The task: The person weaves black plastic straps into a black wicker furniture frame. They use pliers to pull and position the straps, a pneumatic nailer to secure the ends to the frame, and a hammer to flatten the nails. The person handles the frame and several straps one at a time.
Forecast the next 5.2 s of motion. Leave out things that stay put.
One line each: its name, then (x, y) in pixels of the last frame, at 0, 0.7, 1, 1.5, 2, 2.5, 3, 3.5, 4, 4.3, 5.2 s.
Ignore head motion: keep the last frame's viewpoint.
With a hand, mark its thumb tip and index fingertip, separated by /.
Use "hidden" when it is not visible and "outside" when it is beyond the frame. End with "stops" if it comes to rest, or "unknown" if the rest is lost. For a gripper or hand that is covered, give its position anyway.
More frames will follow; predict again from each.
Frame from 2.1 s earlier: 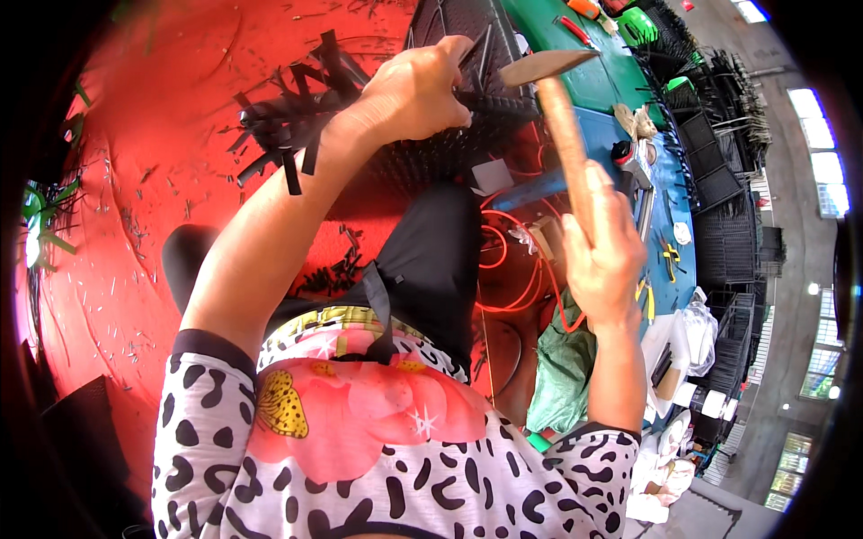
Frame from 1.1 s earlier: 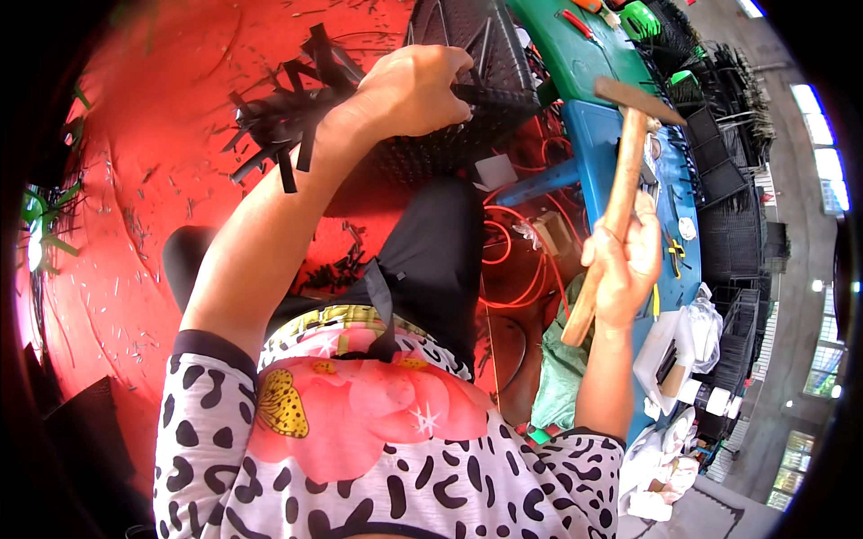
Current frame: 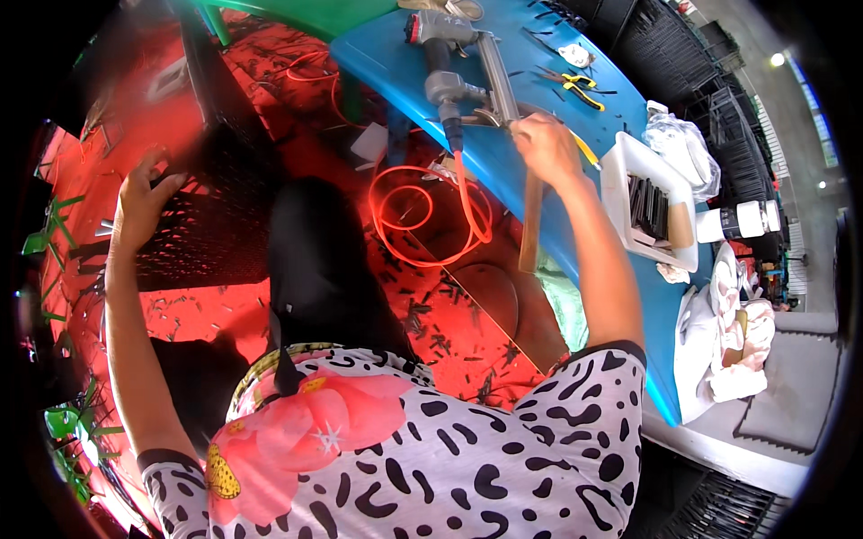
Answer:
black wicker furniture frame: (216, 189) (197, 199) (178, 204) (169, 195) (176, 187) (179, 188) (178, 187) (179, 188) (182, 188) (179, 185) (179, 193)
wooden-handled hammer: (534, 182) (526, 187) (527, 197) (569, 177) stops
pointed metal weaving tool with pink ribbon: hidden hidden hidden (554, 170) (143, 209) (141, 207) (137, 207) (157, 210) (159, 207) (157, 213) (178, 195)
left hand: (174, 174)/(167, 151) (177, 173)/(167, 144) (162, 171)/(150, 143) (168, 178)/(149, 146) (187, 175)/(180, 144) (185, 171)/(185, 153) (187, 171)/(187, 156) (189, 165)/(191, 154) (187, 167)/(188, 152) stops
right hand: (519, 132)/(513, 123) (514, 153)/(505, 148) (522, 162)/(516, 161) (562, 155)/(557, 145) (241, 185)/(213, 149) (214, 180)/(200, 158) (203, 178)/(191, 164) (220, 178)/(220, 183) (213, 176)/(213, 187) (202, 177)/(202, 191) (212, 171)/(218, 176)

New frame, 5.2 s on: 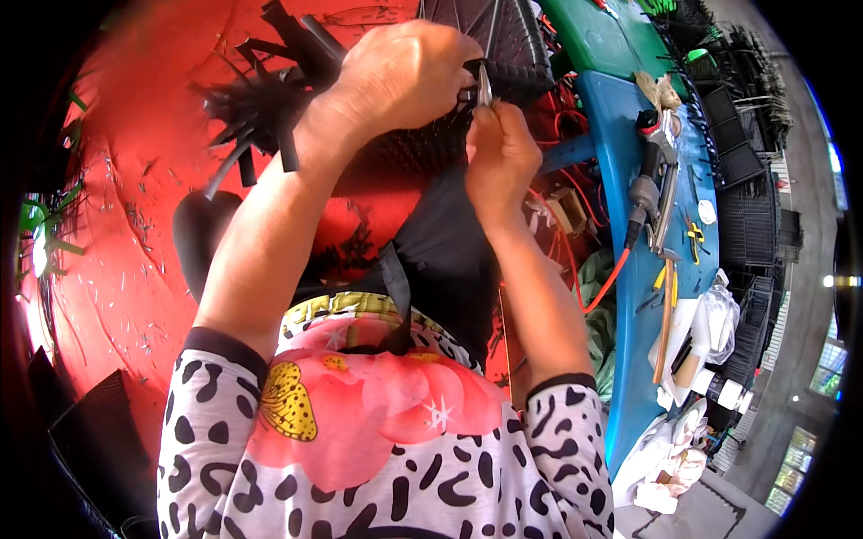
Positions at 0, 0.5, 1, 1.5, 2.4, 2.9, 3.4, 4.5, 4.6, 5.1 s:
black wicker furniture frame: (425, 88) (432, 86) (430, 98) (452, 117) (451, 115) (438, 105) (416, 78) (424, 75) (445, 78) (448, 73)
pointed metal weaving tool with pink ribbon: (484, 115) (499, 155) (628, 247) (654, 307) (654, 300) stops
left hand: (461, 71)/(470, 54) (464, 77)/(472, 59) (453, 77)/(454, 53) (440, 70)/(446, 50) (432, 74)/(441, 54) (430, 73)/(435, 53) (475, 93)/(469, 75) (492, 88)/(486, 71) (467, 78)/(466, 60) (487, 84)/(452, 76)
right hand: (479, 105)/(474, 112) (493, 159)/(495, 153) (616, 242)/(614, 238) (643, 286)/(652, 281) (687, 274)/(686, 269) (685, 224)/(683, 211) (757, 369)/(718, 356) (793, 400)/(779, 445) (713, 271)/(681, 207) (643, 154)/(663, 160)

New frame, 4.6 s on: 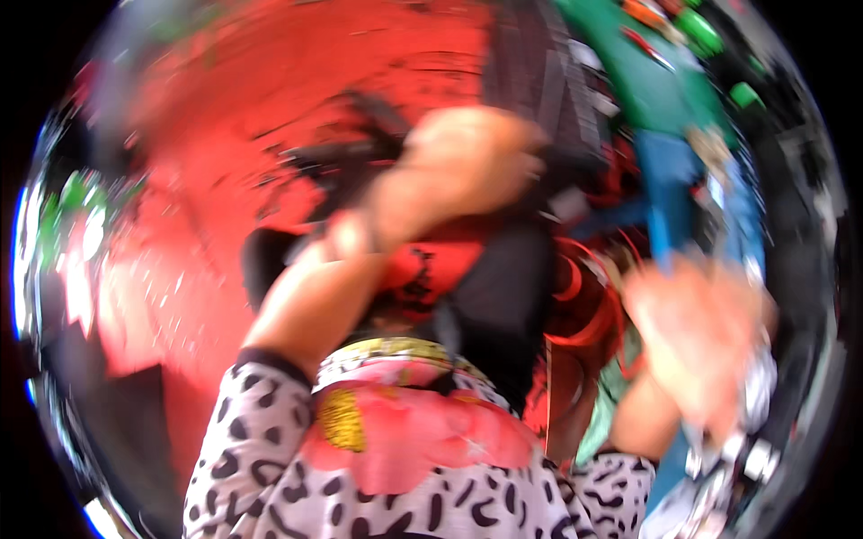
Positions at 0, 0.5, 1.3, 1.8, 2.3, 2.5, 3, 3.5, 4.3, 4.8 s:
black wicker furniture frame: (485, 155) (487, 151) (465, 126) (457, 139) (461, 157) (463, 160) (460, 156) (463, 157) (465, 162) (457, 162)
gray pneumatic nailer: (693, 233) (693, 233) (692, 169) (681, 203) (550, 254) (535, 253) (538, 253) (538, 251) (533, 249) (633, 233)
left hand: (506, 156)/(504, 135) (524, 163)/(492, 154) (531, 164)/(519, 157) (527, 147)/(523, 124) (483, 136)/(502, 114) (489, 134)/(511, 113) (493, 133)/(509, 116) (493, 138)/(508, 118) (499, 146)/(505, 128) (494, 140)/(497, 117)
right hand: (706, 362)/(684, 302) (680, 205)/(700, 209) (676, 187)/(696, 168) (649, 188)/(642, 184) (546, 258)/(524, 248) (526, 259)/(499, 243) (488, 275)/(506, 244) (489, 279)/(510, 243) (494, 266)/(517, 230) (588, 231)/(592, 229)

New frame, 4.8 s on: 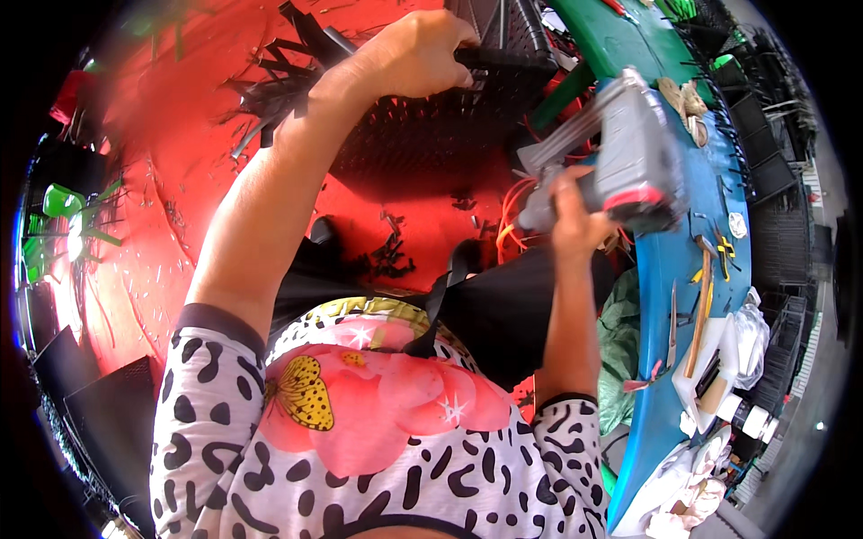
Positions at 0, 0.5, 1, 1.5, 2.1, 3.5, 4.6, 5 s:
black wicker furniture frame: (425, 94) (426, 91) (458, 102) (455, 94) (441, 79) (431, 55) (449, 92) (441, 96)
gray pneumatic nailer: (614, 164) (693, 145) (675, 174) stops
yellow-handled cutting pliers: (703, 278) (703, 278) (703, 278) (703, 278) (732, 262) (520, 128) (591, 123) (572, 97)
left hand: (462, 71)/(468, 52) (457, 57)/(436, 32) (452, 62)/(460, 34) (472, 100)/(503, 64) (449, 132)/(487, 98) (465, 196)/(469, 126) (481, 76)/(497, 35) (452, 96)/(487, 82)
right hand: (567, 171)/(571, 169) (680, 127)/(712, 120) (700, 198)/(719, 193) (712, 279)/(715, 289) (731, 292)/(734, 297) (519, 191)/(526, 163) (569, 154)/(598, 109) (580, 125)/(586, 86)

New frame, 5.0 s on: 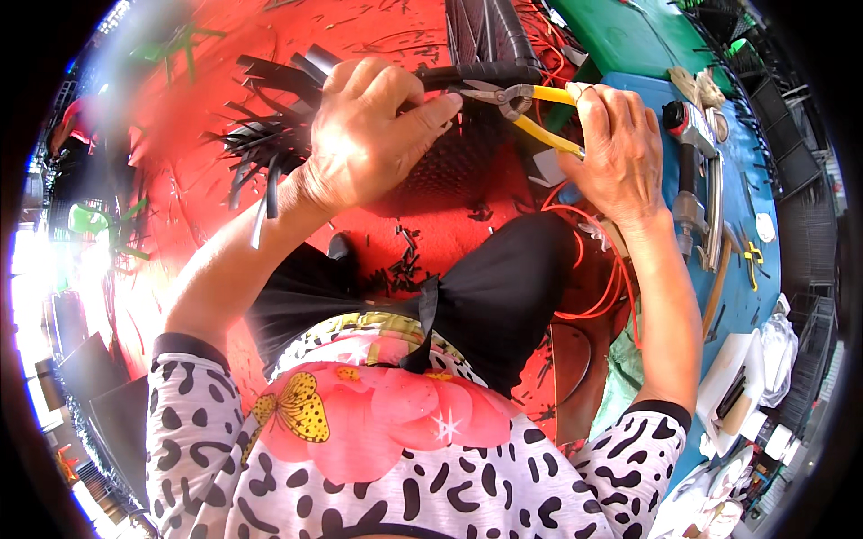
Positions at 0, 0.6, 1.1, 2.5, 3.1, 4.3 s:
black wicker furniture frame: (415, 119) (408, 118) (399, 116) (352, 177) (365, 164) (358, 177)
yellow-handled cutting pliers: (529, 108) (528, 99) (745, 262) (735, 298) stops
black plastic strap: hidden hidden (415, 40) (428, 85) (465, 56) (410, 97)
left hand: (425, 118)/(456, 99) (443, 154)/(460, 143) (461, 208)/(495, 176) (345, 274)/(341, 234) (385, 186)/(350, 139) (361, 182)/(318, 169)
right hand: (577, 132)/(574, 87) (584, 121)/(574, 70) (728, 263)/(762, 274) (373, 117)/(388, 44) (398, 79)/(401, 76) (380, 59)/(366, 53)

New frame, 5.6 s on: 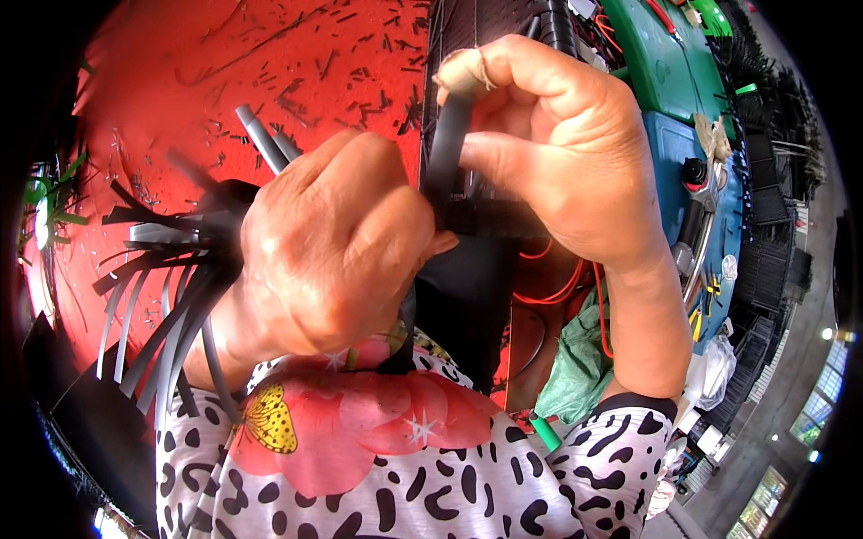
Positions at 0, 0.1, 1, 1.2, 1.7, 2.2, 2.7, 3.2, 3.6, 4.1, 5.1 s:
black wicker furniture frame: (398, 209) (395, 211) (393, 210) (390, 202) (389, 184) (389, 181) (396, 170) (396, 180) (391, 179) (384, 181) (379, 178)
black plastic strap: (450, 137) (449, 139) (460, 153) (472, 145) (460, 111) (463, 111) (485, 244) (482, 216) (470, 202) (531, 191) (482, 123)
left hand: (425, 234)/(388, 223) (426, 233)/(389, 222) (431, 225)/(399, 209) (434, 216)/(404, 199) (429, 164)/(389, 146) (437, 154)/(396, 133) (448, 159)/(470, 126) (449, 162)/(463, 131) (459, 165)/(434, 147) (464, 159)/(435, 140) (455, 165)/(442, 135)
right hand: (455, 144)/(434, 87) (454, 147)/(434, 86) (456, 178)/(434, 133) (463, 184)/(429, 118) (466, 173)/(466, 160) (469, 168)/(476, 159) (507, 319)/(518, 308) (467, 238)/(478, 268) (450, 227)/(463, 233) (509, 207)/(527, 197) (481, 117)/(464, 109)

